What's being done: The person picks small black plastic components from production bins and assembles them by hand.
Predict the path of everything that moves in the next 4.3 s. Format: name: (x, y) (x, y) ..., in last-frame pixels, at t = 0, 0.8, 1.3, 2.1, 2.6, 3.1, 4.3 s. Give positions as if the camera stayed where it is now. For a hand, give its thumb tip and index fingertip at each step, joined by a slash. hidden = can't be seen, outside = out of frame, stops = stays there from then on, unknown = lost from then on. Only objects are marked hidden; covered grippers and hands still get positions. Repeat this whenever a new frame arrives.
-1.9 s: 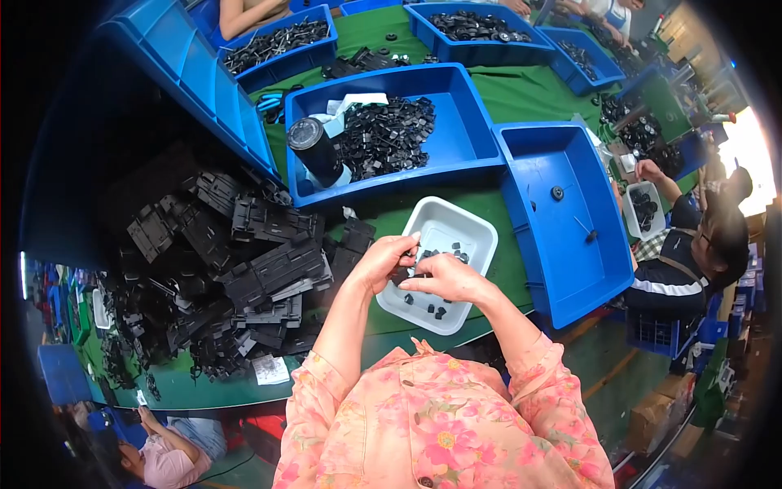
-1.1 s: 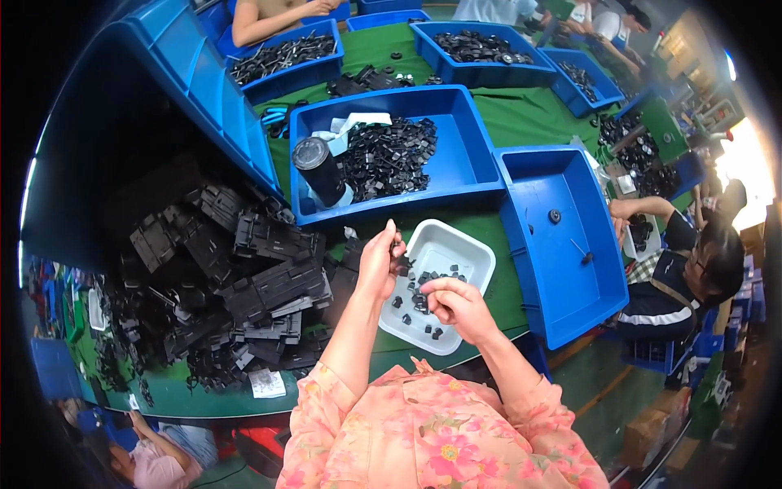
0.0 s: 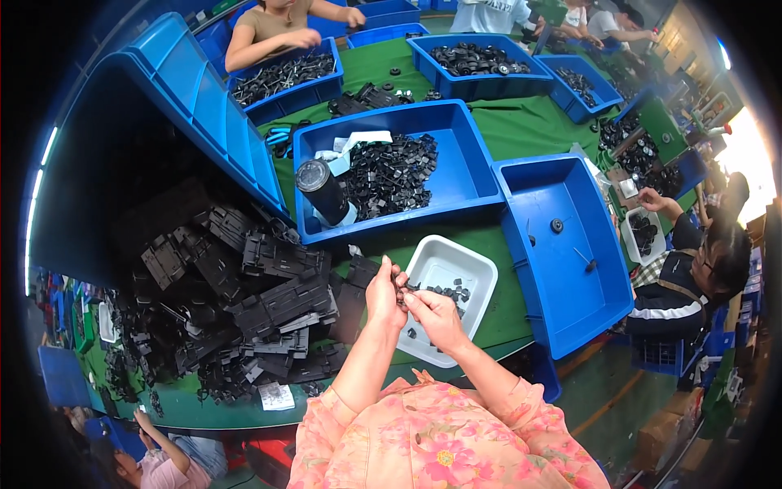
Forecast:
left hand: (385, 256)/(396, 270) (279, 441)/(293, 437) (334, 474)/(337, 473) (353, 340)/(360, 339) (358, 343)/(366, 343) (366, 331)/(374, 332) (389, 201)/(386, 201)
right hand: (410, 298)/(407, 310) (455, 285)/(458, 284) (440, 301)/(446, 299) (395, 207)/(395, 174) (443, 164)/(439, 156) (441, 173)/(440, 162) (417, 188)/(414, 176)

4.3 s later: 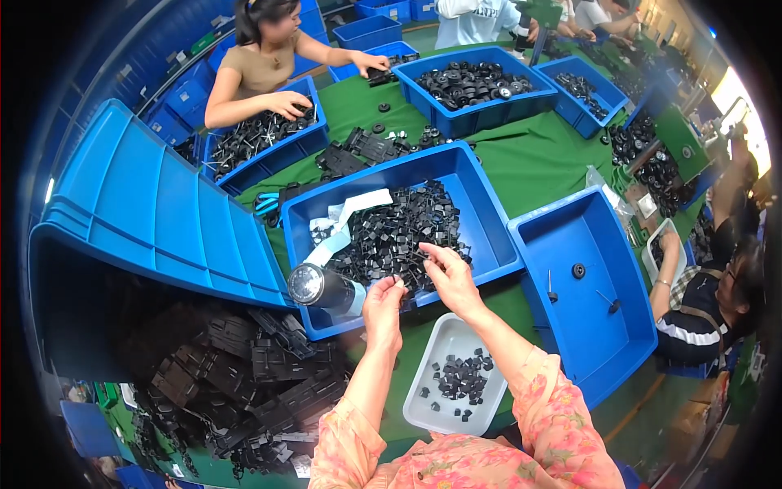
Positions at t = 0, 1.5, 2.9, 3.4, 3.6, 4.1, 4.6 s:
cluster of small black plastic parts: (401, 285) (391, 309) (404, 309) (399, 334) (390, 365) (394, 445) (392, 459)
left hand: (400, 281)/(396, 278) (386, 296)/(384, 291) (404, 303)/(404, 297) (394, 331)/(398, 322) (391, 366)/(390, 358) (387, 440)/(392, 433) (363, 448)/(374, 451)
right hand: (429, 264)/(424, 249) (420, 266)/(423, 266) (450, 252)/(452, 250) (422, 339)/(420, 329) (409, 383)/(406, 375) (399, 435)/(397, 442) (410, 433)/(402, 447)

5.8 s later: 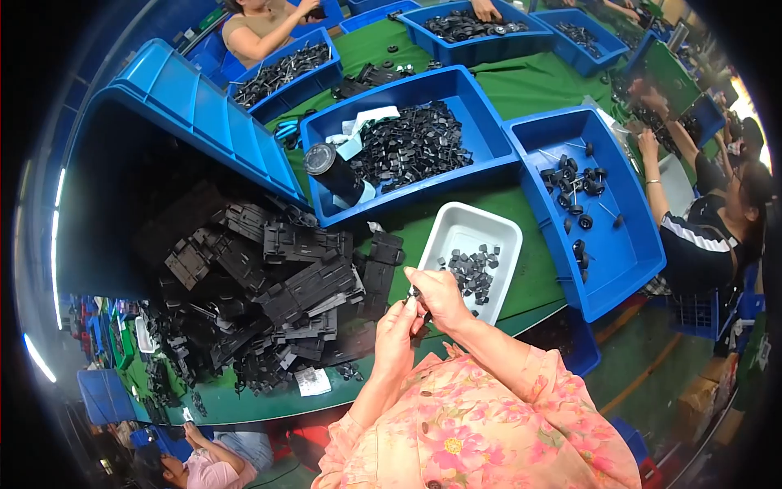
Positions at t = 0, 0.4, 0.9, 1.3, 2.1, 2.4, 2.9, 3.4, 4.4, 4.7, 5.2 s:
cluster of small black plastic parts: (418, 312) (405, 330) (391, 326) (390, 314) (407, 287) (407, 289) (394, 273) (413, 286) (406, 292) (411, 293) (421, 291)
left hand: (413, 305)/(421, 318) (403, 319)/(413, 330) (364, 295)/(377, 306) (367, 281)/(383, 285) (378, 256)/(385, 260) (392, 255)/(400, 265) (384, 247)/(387, 253) (394, 254)/(401, 261) (389, 260)/(396, 270) (390, 263)/(401, 272) (398, 253)/(406, 262)
right hand: (419, 264)/(425, 288) (412, 284)/(423, 309) (435, 257)/(437, 268) (400, 290)/(409, 318) (423, 283)/(419, 291) (434, 285)/(427, 300) (444, 284)/(439, 297) (438, 280)/(434, 277) (462, 271)/(462, 268) (431, 285)/(427, 296) (437, 294)/(432, 304)

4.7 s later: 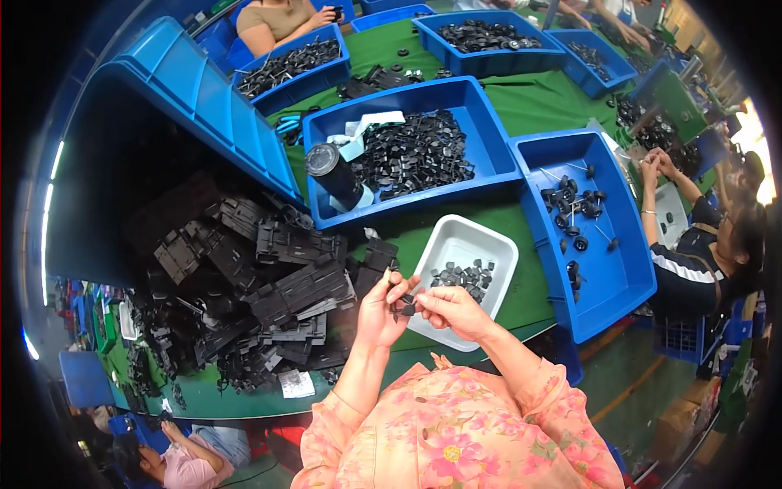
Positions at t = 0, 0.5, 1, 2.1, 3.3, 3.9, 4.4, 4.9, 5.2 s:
left hand: (385, 272)/(395, 282) (394, 263)/(401, 273) (392, 266)/(401, 278) (401, 270)/(409, 278) (364, 452)/(366, 453) (353, 373)/(361, 371) (360, 348)/(366, 343) (406, 171)/(408, 174) (393, 169)/(398, 173)
right hand: (424, 298)/(419, 308) (430, 308)/(425, 317) (422, 316)/(419, 321) (422, 322)/(423, 316) (459, 277)/(458, 272) (365, 180)/(377, 178) (401, 177)/(413, 181) (416, 177)/(423, 174) (421, 172)/(419, 166)

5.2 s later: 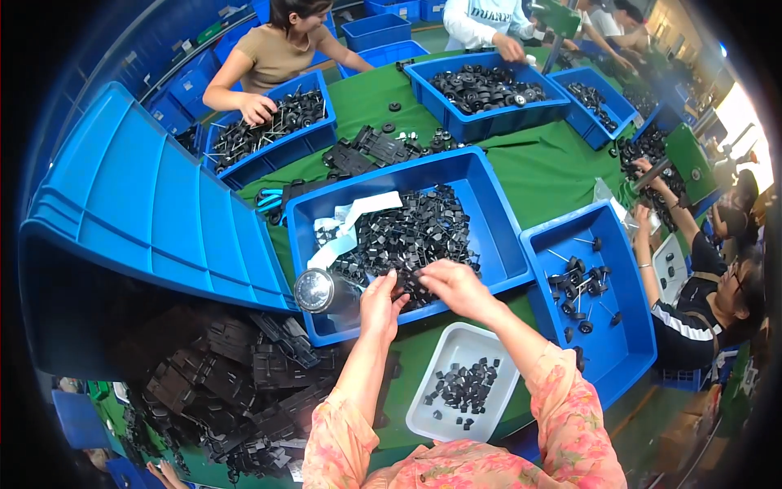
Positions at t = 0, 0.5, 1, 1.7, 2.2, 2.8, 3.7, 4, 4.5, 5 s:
cluster of small black plastic parts: (408, 281) (404, 281) (398, 284) (410, 289) (405, 288) (404, 294) (395, 291) (398, 292) (405, 297) (404, 296)
right hand: (425, 280)/(423, 271) (437, 261)/(438, 251) (414, 284)/(414, 276) (416, 281)/(417, 272) (415, 285)/(412, 275) (412, 289)/(411, 281) (445, 250)/(450, 249) (430, 265)/(437, 262) (412, 285)/(409, 275) (410, 284)/(415, 265)

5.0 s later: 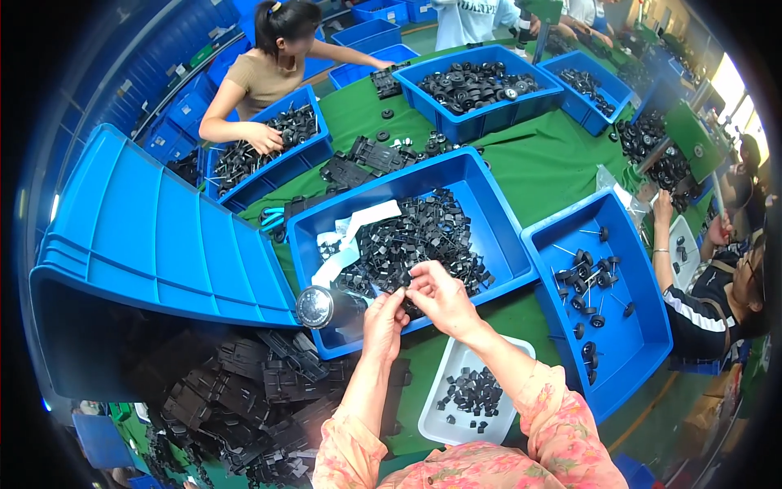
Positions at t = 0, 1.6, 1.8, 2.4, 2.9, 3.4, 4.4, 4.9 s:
cluster of small black plastic parts: (407, 306) (410, 488) (414, 485) (411, 472) (428, 439) (443, 439) (432, 454) (415, 448)
left hand: (397, 290)/(397, 296) (399, 472)/(404, 488) (394, 466)/(397, 484) (399, 459)/(409, 469) (423, 427)/(430, 435) (437, 421)/(442, 432) (432, 437)/(430, 456) (407, 428)/(413, 443)
right hand: (412, 293)/(415, 274) (413, 471)/(406, 477) (419, 468)/(415, 477) (476, 393)/(490, 393) (450, 409)/(455, 405) (449, 411)/(453, 429) (452, 423)/(455, 439) (463, 426)/(456, 441)

